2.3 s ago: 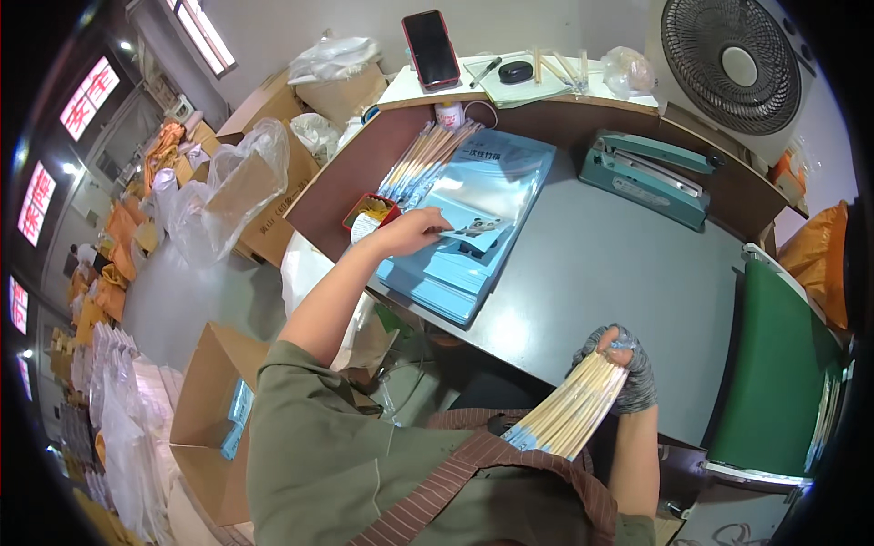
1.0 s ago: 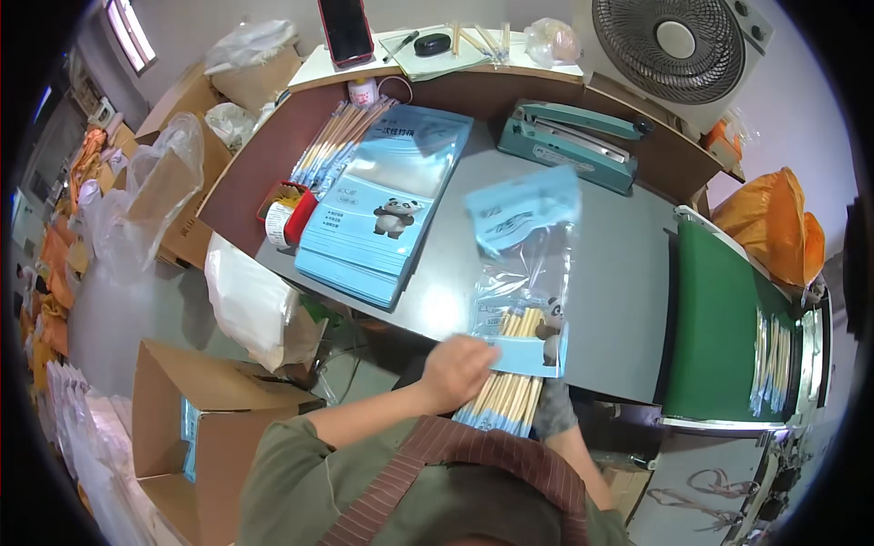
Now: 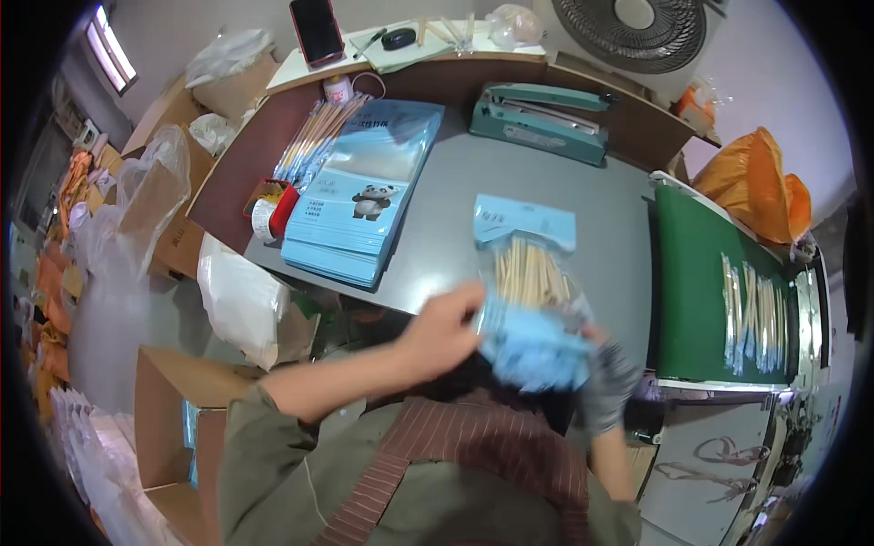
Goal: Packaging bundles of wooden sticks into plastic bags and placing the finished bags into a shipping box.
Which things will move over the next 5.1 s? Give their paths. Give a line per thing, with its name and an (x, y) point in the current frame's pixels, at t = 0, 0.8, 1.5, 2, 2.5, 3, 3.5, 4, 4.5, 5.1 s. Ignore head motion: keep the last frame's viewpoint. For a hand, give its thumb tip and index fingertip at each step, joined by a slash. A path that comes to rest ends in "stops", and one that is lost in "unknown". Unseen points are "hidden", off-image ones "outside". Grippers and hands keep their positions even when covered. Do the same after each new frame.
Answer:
bundle of wrapped chopsticks: (533, 298) (537, 239) (476, 198) (479, 199) (479, 199) (482, 185) (504, 203) (509, 197) (470, 165) (474, 212)
blue panda plastic bag: (530, 284) (560, 202) (473, 203) (477, 196) (477, 196) (480, 190) (519, 162) (512, 148) (474, 176) (477, 206)
left hand: (490, 326)/(494, 311) (549, 118)/(551, 117) (416, 287)/(426, 273) (552, 280)/(561, 254) (549, 252)/(562, 218) (430, 251)/(444, 215) (452, 76)/(471, 67) (435, 54)/(463, 52) (422, 202)/(442, 189) (518, 297)/(530, 257)
right hand: (586, 352)/(589, 332) (688, 165)/(673, 163) (517, 301)/(518, 292) (524, 313)/(530, 317) (523, 276)/(542, 259) (525, 250)/(533, 221) (616, 117)/(596, 107) (608, 69)/(585, 58) (555, 209)/(540, 194) (554, 345)/(553, 335)

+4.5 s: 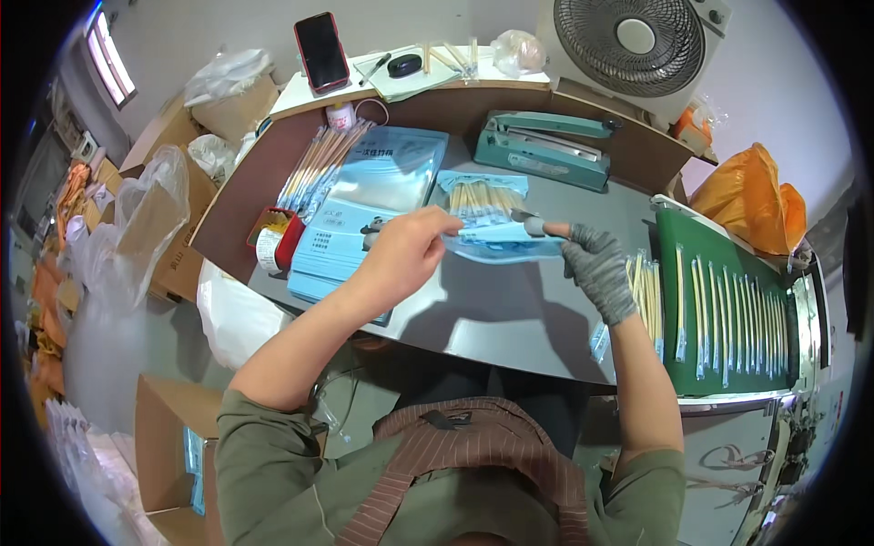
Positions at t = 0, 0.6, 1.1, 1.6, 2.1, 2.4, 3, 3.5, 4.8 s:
bundle of wrapped chopsticks: (483, 203) (481, 247) (478, 234) stops
blue panda plastic bag: (489, 216) (482, 242) (476, 238) stops
bundle of wrapped chopsticks: (640, 303) (640, 303) (635, 314) (585, 276) (593, 285) (590, 284) (590, 284) (590, 284) (583, 278)
left hand: (436, 241)/(456, 228) (526, 328)/(536, 289) (623, 312)/(613, 272) (591, 291)/(588, 247) (579, 261)/(563, 234) (521, 222)/(511, 212) (571, 244)/(563, 229) (552, 235)/(543, 220) (579, 292)/(572, 253)
right hand: (563, 245)/(548, 231) (562, 373)/(560, 363) (618, 363)/(644, 350) (581, 354)/(599, 313) (747, 413)/(755, 419) (734, 387)/(731, 389) (739, 390)/(742, 398) (746, 395)/(736, 393) (713, 346)/(734, 329)

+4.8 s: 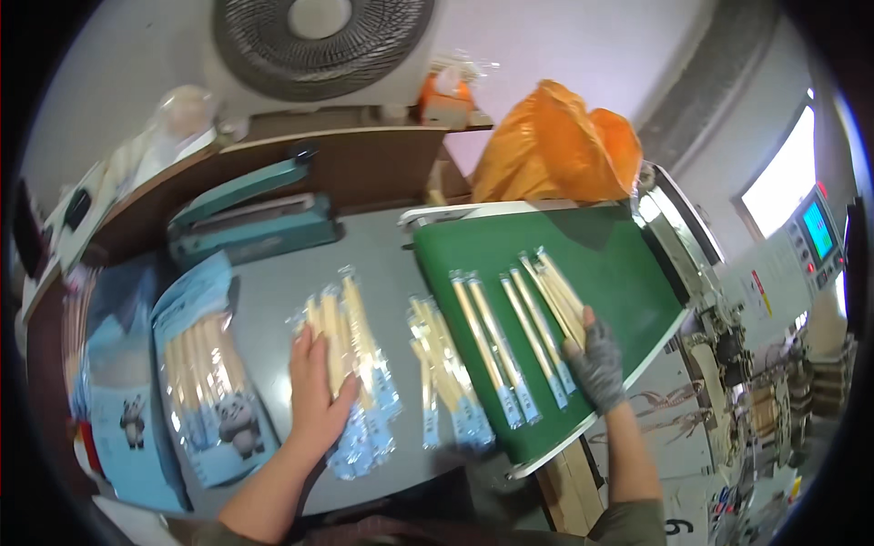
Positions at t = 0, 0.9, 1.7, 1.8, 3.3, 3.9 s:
bundle of wrapped chopsticks: (344, 375) (388, 372) (341, 385) (343, 394) (334, 543) (298, 530)
blue panda plastic bag: hidden hidden hidden hidden (116, 391) (122, 360)
left hand: (355, 381)/(326, 339) (351, 337)/(308, 316) (378, 437)/(338, 323) (380, 443)/(343, 333) (306, 498)/(299, 483) (138, 418)/(132, 415)
right hand: (571, 346)/(593, 312) (444, 317)/(465, 309) (329, 445)/(364, 294) (328, 448)/(368, 305) (329, 474)/(326, 474) (288, 457)/(291, 467)

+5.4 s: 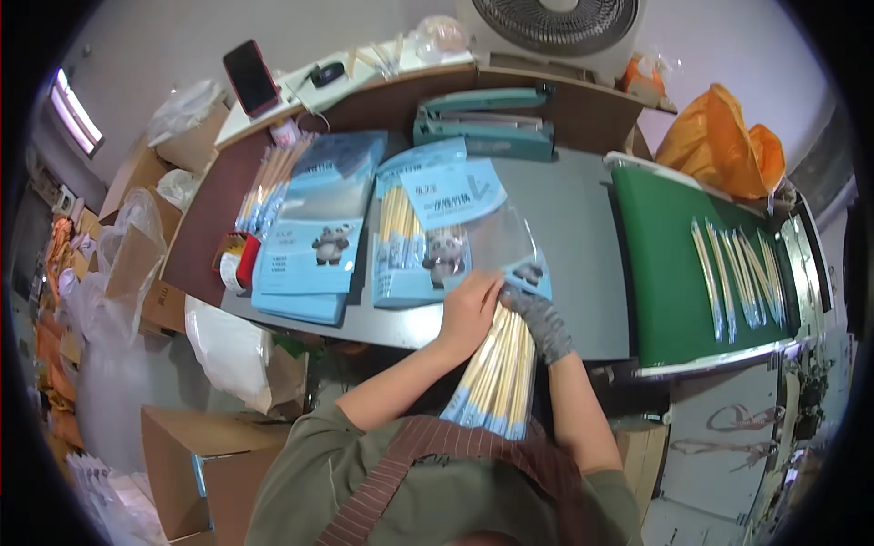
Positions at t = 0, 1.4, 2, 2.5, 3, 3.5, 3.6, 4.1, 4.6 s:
blue panda plastic bag: (412, 232) (412, 232) (412, 232) (412, 232) (351, 298) (297, 361) (256, 379) outside hidden
bundle of wrapped chopsticks: (496, 371) (562, 320) (449, 143) (421, 203) (403, 281) (384, 371) (334, 385) (188, 513) (268, 526)
blue panda plastic bag: (481, 232) (586, 277) (470, 95) (420, 205) (509, 292) (386, 372) (334, 383) (192, 516) (265, 527)
left hand: (501, 293)/(503, 282) (550, 265)/(547, 247) (385, 67)/(384, 51) (401, 306)/(411, 282) (437, 251)/(446, 225) (294, 486)/(243, 434) (234, 472)/(248, 437) (185, 530)/(188, 518) (266, 535)/(245, 537)
right hand: (511, 296)/(505, 293) (694, 235)/(676, 218) (619, 59)/(598, 44) (492, 281)/(477, 264) (521, 293)/(462, 303) (354, 337)/(328, 381) (316, 343)/(295, 387) (152, 441)/(156, 428) (282, 343)/(282, 334)

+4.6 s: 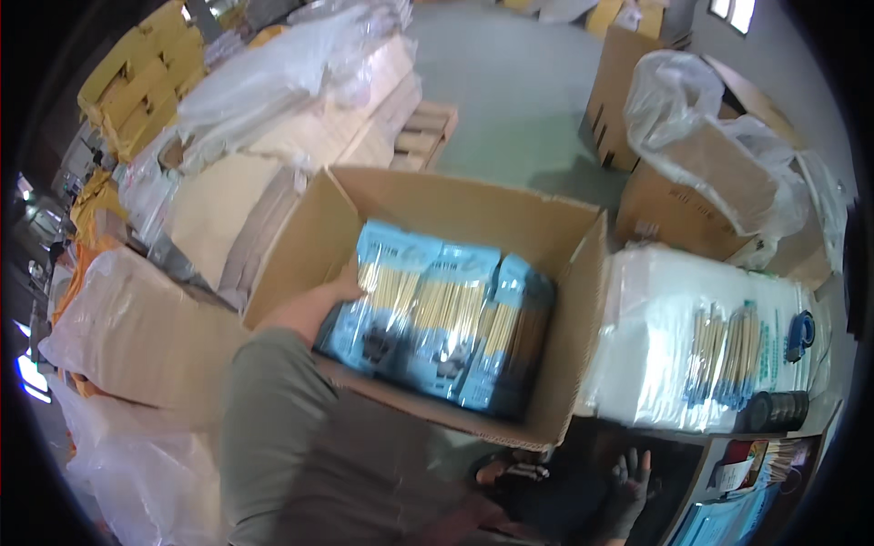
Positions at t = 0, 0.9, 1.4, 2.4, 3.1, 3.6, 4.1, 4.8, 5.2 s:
left hand: (370, 297)/(363, 258) outside unknown
right hand: (646, 481)/(649, 454) outside unknown

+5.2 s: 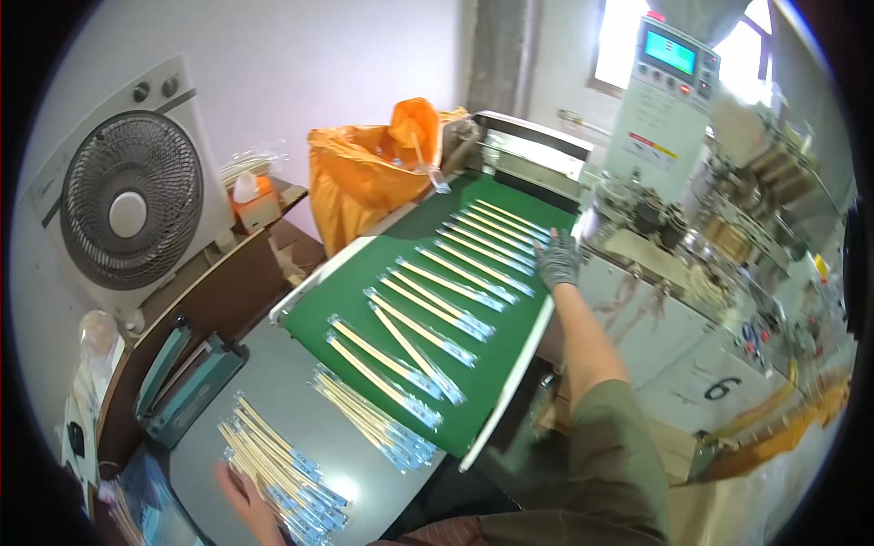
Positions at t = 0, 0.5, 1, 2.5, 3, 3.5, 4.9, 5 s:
bundle of wrapped chopsticks: (284, 471) (265, 483) (263, 498) (280, 533) (250, 481) (215, 489) outside outside
blue panda plastic bag: (153, 508) (153, 508) (153, 508) (153, 508) (153, 508) (153, 508) (171, 536) (171, 534)
left hand: (245, 479)/(223, 463) (265, 471)/(238, 453) (263, 462)/(226, 454) (337, 536)/(260, 485) (254, 437)/(257, 431) (259, 470)/(208, 454) outside outside
right hand: (535, 244)/(555, 229) (432, 363)/(426, 330) (352, 384)/(378, 359) outside/(264, 464) (224, 408)/(231, 420) (240, 463)/(233, 436) (280, 544)/outside (283, 543)/outside

